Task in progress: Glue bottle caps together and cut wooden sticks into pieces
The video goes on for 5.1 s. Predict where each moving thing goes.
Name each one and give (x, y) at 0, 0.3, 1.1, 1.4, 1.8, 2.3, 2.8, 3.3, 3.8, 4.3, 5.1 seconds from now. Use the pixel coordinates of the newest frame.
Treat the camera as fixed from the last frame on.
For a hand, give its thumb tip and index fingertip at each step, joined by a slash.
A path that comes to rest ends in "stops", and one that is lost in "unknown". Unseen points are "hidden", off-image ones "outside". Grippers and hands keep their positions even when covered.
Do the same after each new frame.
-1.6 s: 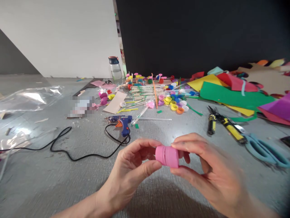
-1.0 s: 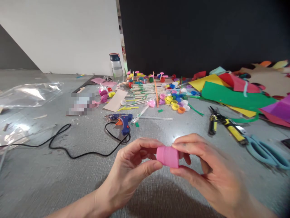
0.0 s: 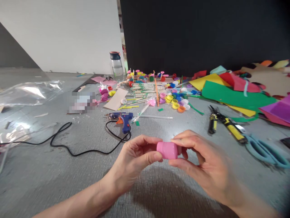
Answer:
joined pair of pink bottle caps: (167, 150) (171, 139) (177, 133) (177, 135) (176, 135) (169, 130) (169, 130) (175, 134) (175, 135) (170, 133) (157, 124)
left hand: (167, 154)/(164, 145) (172, 136)/(172, 136) (180, 134)/(178, 130) (180, 134)/(177, 131) (179, 135)/(176, 131) (169, 135)/(170, 126) (168, 134)/(169, 123) (176, 137)/(176, 128) (174, 140)/(174, 129) (169, 138)/(170, 130) (157, 134)/(157, 121)
right hand: (172, 160)/(172, 148) (181, 146)/(177, 131) (187, 137)/(180, 127) (185, 138)/(180, 130) (183, 139)/(180, 132) (176, 134)/(174, 128) (174, 134)/(174, 129) (182, 140)/(183, 132) (182, 142)/(183, 134) (176, 137)/(176, 132) (172, 124)/(171, 127)

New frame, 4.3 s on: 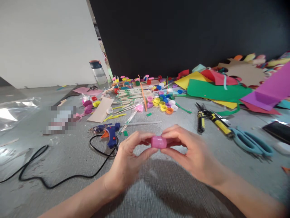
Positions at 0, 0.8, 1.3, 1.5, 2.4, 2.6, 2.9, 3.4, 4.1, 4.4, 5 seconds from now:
joined pair of pink bottle caps: (159, 142) (146, 133) (145, 130) stops
white bottle cap: (174, 108) (174, 108) (174, 108) (174, 108) (173, 113) (173, 114) (172, 116) (149, 156) (146, 163) (150, 164) (150, 163)
white bottle cap: (172, 103) (172, 103) (172, 103) (172, 103) (175, 113) (175, 116) (177, 122) (158, 156) (167, 143) stops
purple bottle cap: (168, 105) hidden hidden hidden hidden (173, 108) (171, 114) (167, 144) (167, 144) (161, 136) (166, 108)
left hand: (156, 149)/(156, 140) (146, 144)/(144, 129) (145, 134)/(149, 125) (146, 135)/(147, 125) (170, 191)/(170, 192) (170, 189)/(172, 191) (160, 170)/(163, 158) (151, 157)/(157, 149) (157, 168)/(152, 155) (160, 173)/(155, 156) (159, 171)/(154, 154)
right hand: (163, 148)/(161, 143) (160, 131)/(160, 134) (163, 131)/(160, 131) (169, 124)/(167, 125) (167, 108)/(166, 104) (171, 110)/(170, 105) (174, 122)/(173, 123) (158, 162)/(159, 162) (177, 128)/(174, 120) (164, 125)/(163, 117) (164, 103)/(164, 100)

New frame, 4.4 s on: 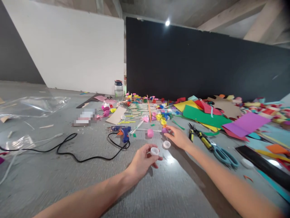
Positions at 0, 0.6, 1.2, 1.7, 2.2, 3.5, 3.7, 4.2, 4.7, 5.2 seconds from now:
blue hot glue gun: (124, 131) (124, 131) (124, 131) (129, 121) (166, 123) (170, 136) (169, 138) (167, 136) (170, 138) (175, 140)
white bottle cap: (155, 151) (154, 151) (165, 172) (163, 169) (138, 140) (142, 130) (143, 133) (142, 132) (145, 133) (146, 133)
purple bottle cap: (165, 131) (168, 119) hidden hidden hidden hidden hidden hidden hidden hidden
left hand: (161, 155)/(158, 148) (161, 155)/(157, 148) (173, 185)/(169, 165) (172, 183)/(166, 159) (141, 144)/(138, 135) (143, 135)/(142, 130) (144, 137)/(143, 131) (143, 136)/(143, 130) (145, 138)/(145, 131) (145, 138)/(147, 131)
right hand: (164, 133)/(164, 128) (165, 118)/(166, 116) (122, 132)/(125, 129) (127, 122)/(128, 125) (163, 131)/(162, 135) (171, 140)/(164, 143) (170, 141)/(163, 146) (171, 139)/(162, 143) (172, 141)/(164, 147) (176, 144)/(167, 146)

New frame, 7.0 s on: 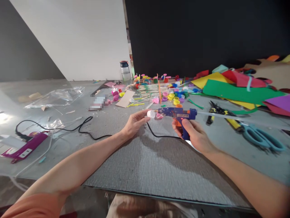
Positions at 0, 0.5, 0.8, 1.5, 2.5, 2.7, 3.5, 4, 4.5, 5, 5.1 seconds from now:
left hand: (151, 118)/(153, 111) (151, 118)/(153, 110) (151, 118)/(153, 110) (150, 118)/(151, 110) (148, 117)/(149, 109) stops
right hand: (182, 118)/(174, 126) (180, 119)/(173, 126) (180, 119)/(173, 126) (179, 119)/(174, 126) (179, 119)/(173, 126) (179, 120)/(173, 127) (178, 120)/(173, 128) (177, 120)/(172, 128) stops

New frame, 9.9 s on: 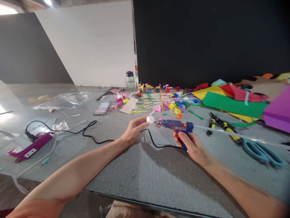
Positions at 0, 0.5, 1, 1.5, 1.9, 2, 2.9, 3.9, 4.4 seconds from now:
blue hot glue gun: (178, 127) (176, 120) (130, 116) (126, 119) (117, 118) stops
white bottle cap: (150, 120) (131, 102) (113, 92) (114, 93) (133, 104) (139, 109) (145, 127) (144, 130) (147, 127)
white bottle cap: hidden hidden (172, 133) (172, 133) (172, 133) (171, 132) (154, 127) (129, 111) (146, 121)
left hand: (150, 123)/(152, 118) (131, 105)/(132, 101) (111, 95)/(114, 92) (113, 96)/(115, 93) (132, 107)/(133, 102) (140, 113)/(141, 108) (145, 129)/(145, 131) (143, 134)/(144, 133) (146, 132)/(148, 125)
right hand: (178, 132)/(173, 139) (179, 121)/(171, 128) (128, 111)/(126, 115) (121, 118)/(123, 118) unknown

